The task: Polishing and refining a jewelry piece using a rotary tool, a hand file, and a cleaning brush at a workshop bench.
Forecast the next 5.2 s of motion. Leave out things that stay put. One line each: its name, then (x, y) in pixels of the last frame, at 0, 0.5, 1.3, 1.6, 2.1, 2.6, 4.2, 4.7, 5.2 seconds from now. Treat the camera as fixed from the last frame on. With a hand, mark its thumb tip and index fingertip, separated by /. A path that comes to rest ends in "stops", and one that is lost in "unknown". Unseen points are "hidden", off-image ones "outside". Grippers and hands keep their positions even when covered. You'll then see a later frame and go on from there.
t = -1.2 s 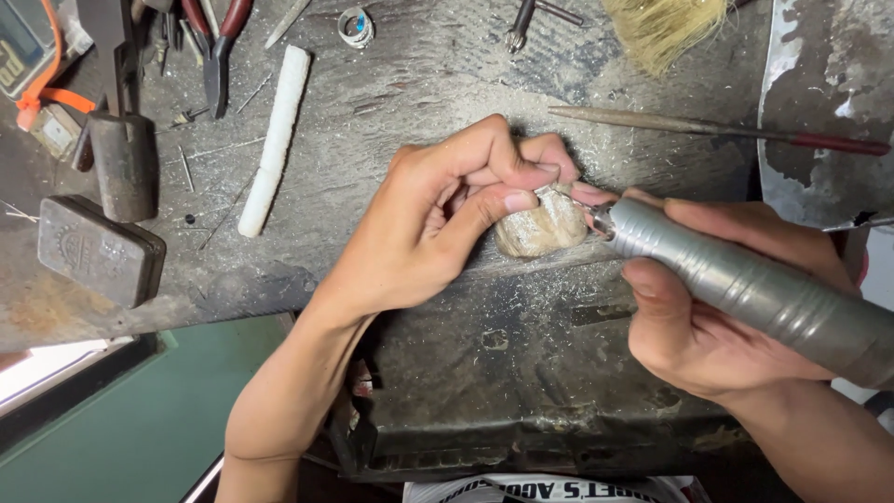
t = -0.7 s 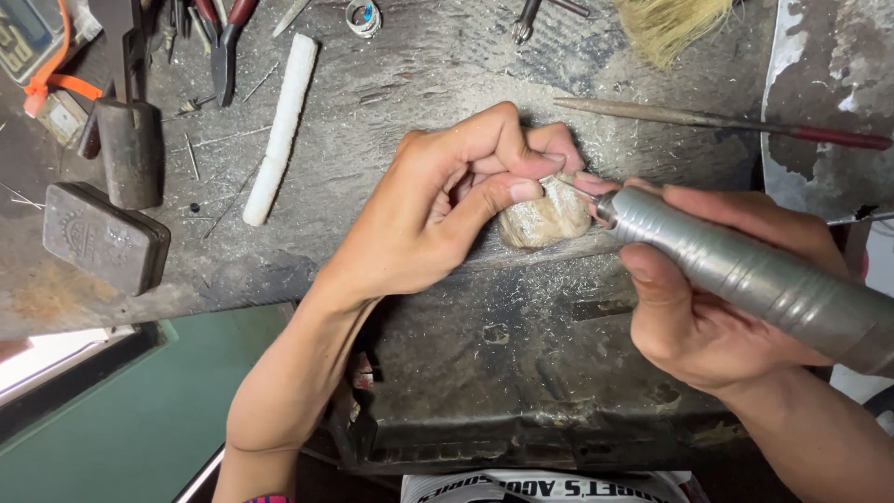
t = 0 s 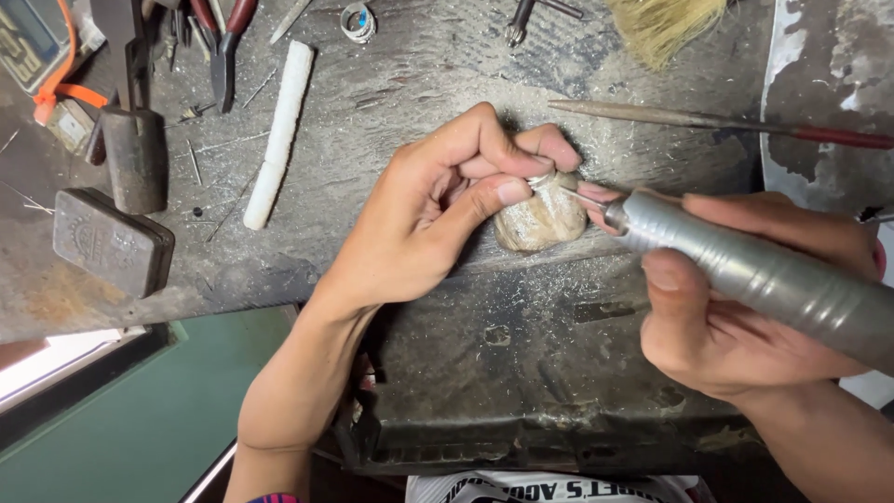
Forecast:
silver ring: (542, 180) (538, 169) (534, 173) (539, 175) (542, 179) (538, 184) (499, 299) (452, 391) (459, 397)
yellow-handled cleaning brush: (670, 20) (670, 20) (670, 20) (670, 20) (670, 20) (670, 20) (670, 20) (670, 20) (710, 96)
left hand: (527, 183)/(523, 188) (518, 174)/(526, 172) (516, 178)/(523, 175) (523, 187)/(519, 183) (536, 197)/(517, 199) (537, 194)/(504, 206) (480, 299)/(505, 268) (460, 390)/(438, 355) (463, 381)/(428, 357)
right hand: (653, 253)/(724, 200) (653, 241)/(716, 193) (651, 247)/(714, 197) (643, 247)/(713, 199) (634, 252)/(696, 200) (615, 250)/(685, 189) unknown

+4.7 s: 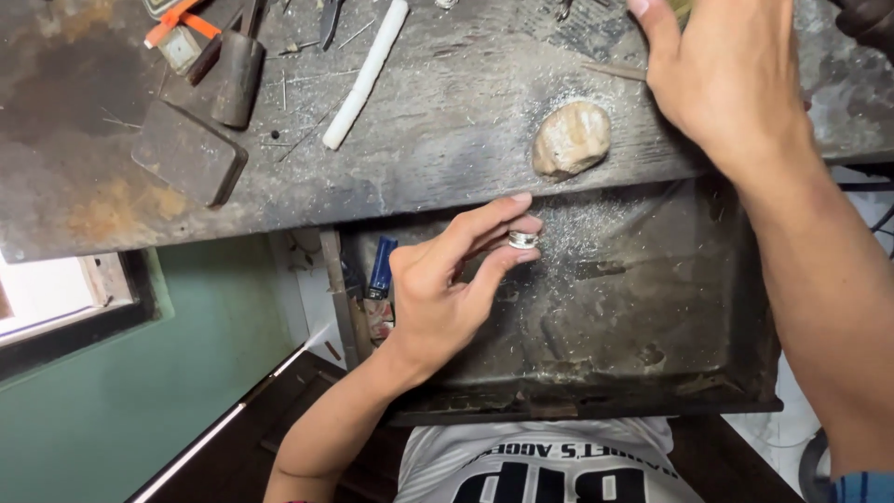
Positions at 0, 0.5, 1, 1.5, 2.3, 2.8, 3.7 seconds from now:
silver ring: (522, 239) (524, 250) (520, 245) (517, 241) (519, 255) (520, 264) hidden
yellow-handled cleaning brush: (676, 8) (707, 41) (569, 266) (568, 280) (558, 312) (584, 286) outside
left hand: (525, 245)/(519, 202) (521, 250)/(511, 202) (522, 264)/(533, 216) (518, 255)/(514, 233) (518, 252)/(535, 233) (537, 269)/(527, 262) (716, 75)/(694, 84)

